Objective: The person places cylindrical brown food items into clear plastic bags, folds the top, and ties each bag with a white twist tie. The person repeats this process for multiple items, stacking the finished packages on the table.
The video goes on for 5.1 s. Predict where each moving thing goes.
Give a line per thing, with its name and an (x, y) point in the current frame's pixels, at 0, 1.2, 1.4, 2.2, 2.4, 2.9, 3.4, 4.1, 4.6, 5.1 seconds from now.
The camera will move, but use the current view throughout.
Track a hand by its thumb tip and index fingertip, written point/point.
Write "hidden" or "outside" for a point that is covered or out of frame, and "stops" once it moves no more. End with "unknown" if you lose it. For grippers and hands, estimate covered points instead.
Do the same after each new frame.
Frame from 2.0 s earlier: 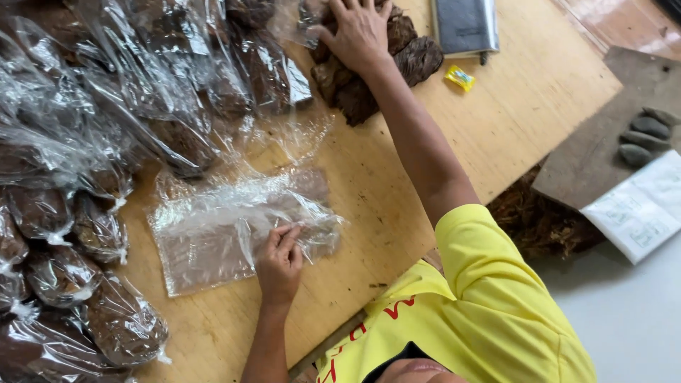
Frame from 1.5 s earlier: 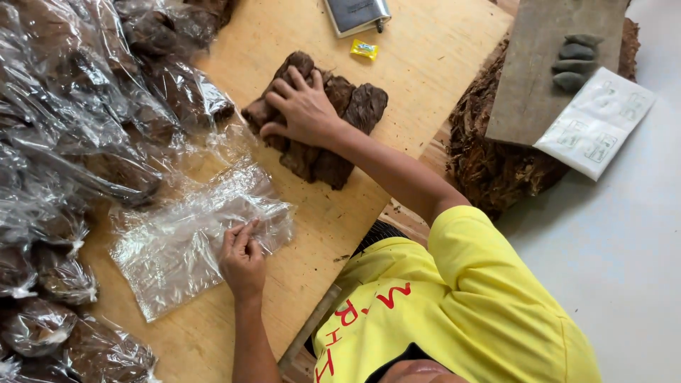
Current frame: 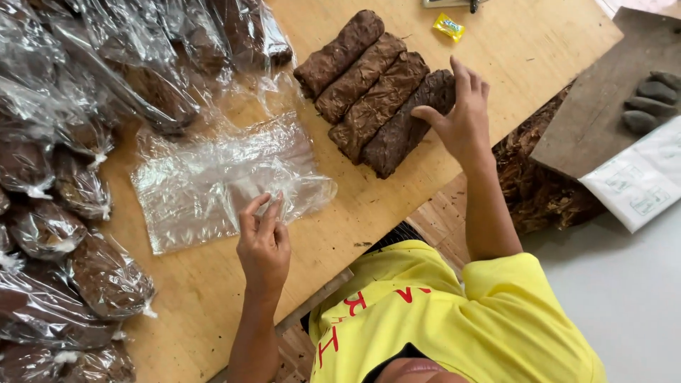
dark brown leaf roll: (410, 123) (412, 182) (410, 183) (318, 151) (303, 165) (303, 203) (301, 191) (288, 205) (286, 210) (285, 191)
clear plastic bag: (245, 183) (239, 188) (238, 190) (233, 190) (221, 194) (198, 209) (209, 198) (228, 185) (235, 193) (223, 180)
left hand: (273, 222)/(278, 198) (266, 220)/(271, 199) (265, 219)/(270, 201) (278, 224)/(282, 199) (283, 224)/(283, 197) (253, 221)/(236, 179) (244, 229)/(237, 175) (281, 221)/(299, 190) (289, 232)/(304, 204) (289, 248)/(300, 213)
right hand: (411, 111)/(448, 62) (420, 200)/(399, 157) (419, 204)/(410, 165) (315, 173)/(314, 145) (302, 187)/(301, 157) (326, 223)/(322, 181) (319, 202)/(298, 183) (303, 210)/(303, 194) (317, 222)/(310, 204) (330, 204)/(319, 196)

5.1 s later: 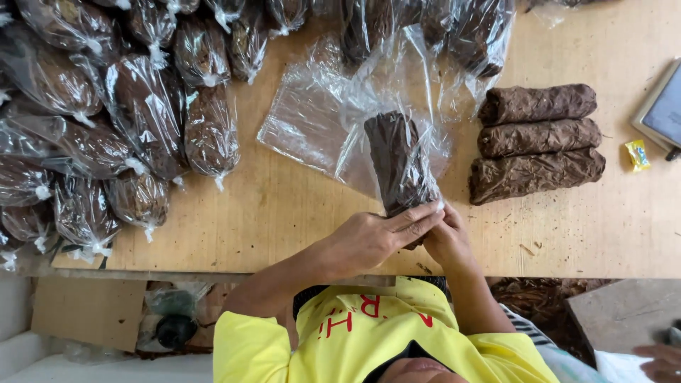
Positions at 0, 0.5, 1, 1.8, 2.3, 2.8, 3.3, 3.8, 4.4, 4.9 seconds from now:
dark brown leaf roll: (403, 176) (392, 171) (403, 172) (371, 171) (343, 149) (312, 183) (415, 247) (428, 250) (412, 317) (400, 320)
clear plastic bag: (399, 133) (396, 160) (414, 180) (383, 172) (362, 151) (334, 169) (426, 228) (438, 238) (413, 311) (402, 313)
left hand: (400, 228)/(443, 211) (404, 257)/(448, 252) (360, 168)/(326, 142) (386, 171)/(376, 153) (358, 156)/(350, 141) (347, 187)/(328, 165) (430, 256)/(436, 266) (425, 247)/(445, 268) (456, 291)/(462, 287) (456, 302)/(460, 305)
right hand: (427, 214)/(421, 199) (403, 199)/(411, 167) (428, 197)/(426, 179) (408, 197)/(402, 170) (411, 203)/(438, 154) (492, 191)/(464, 177) (499, 204)/(415, 168) (481, 159)/(468, 153) (409, 240)/(394, 230) (386, 219)/(370, 217)

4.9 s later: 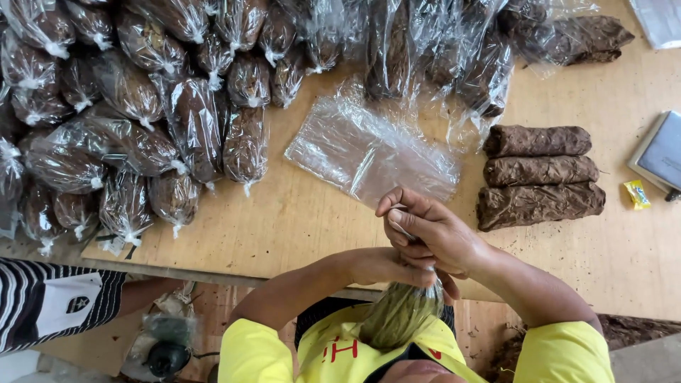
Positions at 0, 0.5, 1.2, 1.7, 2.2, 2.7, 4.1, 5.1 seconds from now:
dark brown leaf roll: (402, 306) (400, 307) (368, 295) (345, 306) (303, 267) (322, 235) (522, 212) (406, 234)
clear plastic bag: (404, 300) (402, 301) (370, 287) (349, 303) (303, 267) (322, 235) (522, 214) (406, 234)
left hand: (455, 288)/(460, 297) (440, 282)/(451, 300) (405, 234)/(388, 265) (413, 269)/(392, 281) (395, 294)/(377, 294) (408, 263)/(401, 264) (420, 211)/(413, 210) (434, 301)/(430, 284)
right hand: (394, 214)/(379, 212) (390, 211)/(375, 210) (439, 232)/(435, 213) (411, 257)/(391, 234) (417, 302)/(433, 302) (435, 285)/(436, 273) (418, 218)/(419, 231) (433, 304)/(438, 295)

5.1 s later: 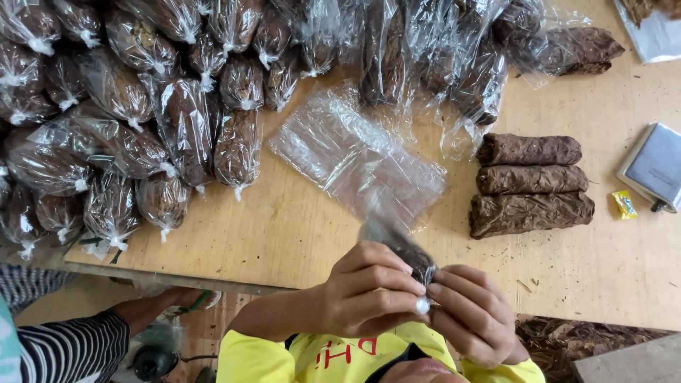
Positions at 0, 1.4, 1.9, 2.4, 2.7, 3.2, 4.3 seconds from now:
dark brown leaf roll: (399, 247) (384, 270) (386, 273) (395, 264) (402, 266) (399, 267) (375, 263)
clear plastic bag: (399, 247) (384, 270) (386, 273) (395, 264) (402, 266) (399, 267) (375, 263)
left hand: (427, 317)/(423, 299) (398, 218)/(397, 214) (404, 225)/(400, 218) (401, 218)/(396, 216) (403, 215)/(399, 217) (395, 218)/(399, 217) (394, 209)/(392, 195)
right hand: (425, 318)/(430, 308) (403, 213)/(402, 207) (400, 220)/(399, 216) (402, 213)/(402, 209) (406, 218)/(404, 210) (405, 222)/(407, 221) (397, 205)/(397, 204)

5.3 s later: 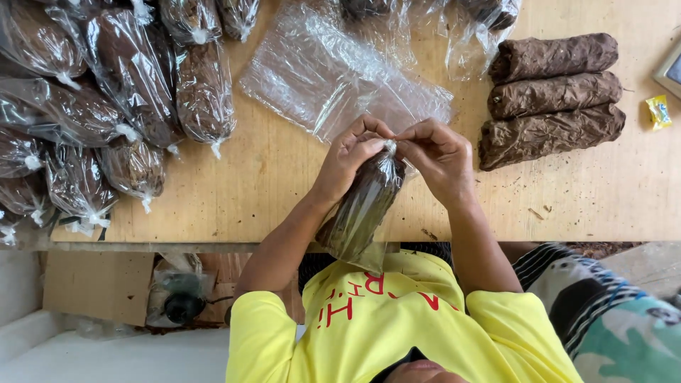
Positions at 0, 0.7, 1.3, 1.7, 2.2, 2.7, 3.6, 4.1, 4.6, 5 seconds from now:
dark brown leaf roll: (365, 209) (382, 186) (396, 187) (404, 179) (385, 135) (417, 148) (451, 159) (459, 164) (445, 172) (448, 154)
clear plastic bag: (365, 209) (382, 186) (396, 187) (404, 179) (385, 135) (418, 147) (452, 157) (462, 162) (445, 172) (448, 154)
left hand: (388, 143)/(389, 134) (360, 116)/(368, 99) (361, 122)/(350, 121) (394, 171)/(397, 122) (340, 126)/(320, 96) (377, 158)/(372, 109) (421, 199)/(421, 159) (432, 196)/(426, 164) (406, 161)/(413, 147) (408, 180)/(420, 138)
right hand: (395, 145)/(398, 141) (371, 189)/(398, 117) (381, 191)/(391, 128) (390, 186)/(407, 124) (456, 144)/(466, 99) (479, 147)/(491, 123) (512, 154)/(534, 114) (541, 152)/(507, 121) (516, 175)/(517, 143) (533, 157)/(512, 133)

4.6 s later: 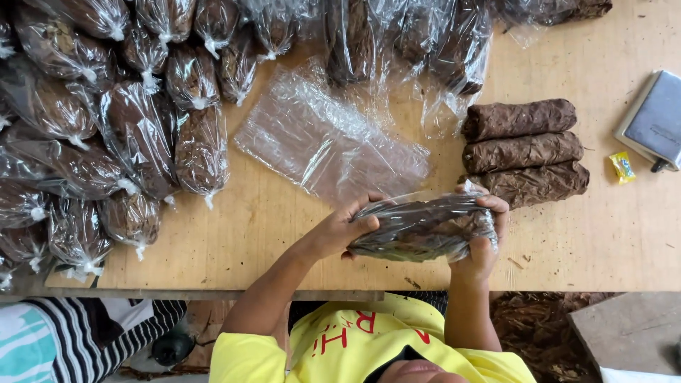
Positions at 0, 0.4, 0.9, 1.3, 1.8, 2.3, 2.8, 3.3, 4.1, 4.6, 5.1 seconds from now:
dark brown leaf roll: (421, 228) (424, 208) (432, 198) (430, 186) (342, 121) (353, 120) (358, 132) (352, 127) (356, 26) stops
clear plastic bag: (421, 228) (424, 208) (435, 199) (432, 186) (345, 118) (355, 117) (359, 129) (353, 124) (356, 26) stops
flat clear plastic bags: (331, 141) (331, 141) (331, 141) (331, 141) (331, 141) (331, 141) (331, 141) (331, 141) (331, 141) (339, 149) (346, 154)
left hand: (380, 222)/(389, 206) (383, 238)/(390, 203) (383, 238)/(377, 186) (379, 229)/(376, 177) (350, 180)/(333, 169) (362, 180)/(340, 171) (370, 196)/(355, 186) (357, 200)/(345, 165) (396, 222)/(403, 209) (365, 195)/(350, 152) (380, 216)/(364, 162)
right hand: (484, 234)/(485, 203) (498, 218)/(481, 192) (442, 216)/(486, 197) (472, 208)/(506, 191) (389, 225)/(385, 211) (388, 226)/(381, 212) (386, 226)/(381, 216) (386, 228)/(383, 215) (386, 233)/(386, 226) (381, 227)/(380, 198) (402, 210)/(406, 205)

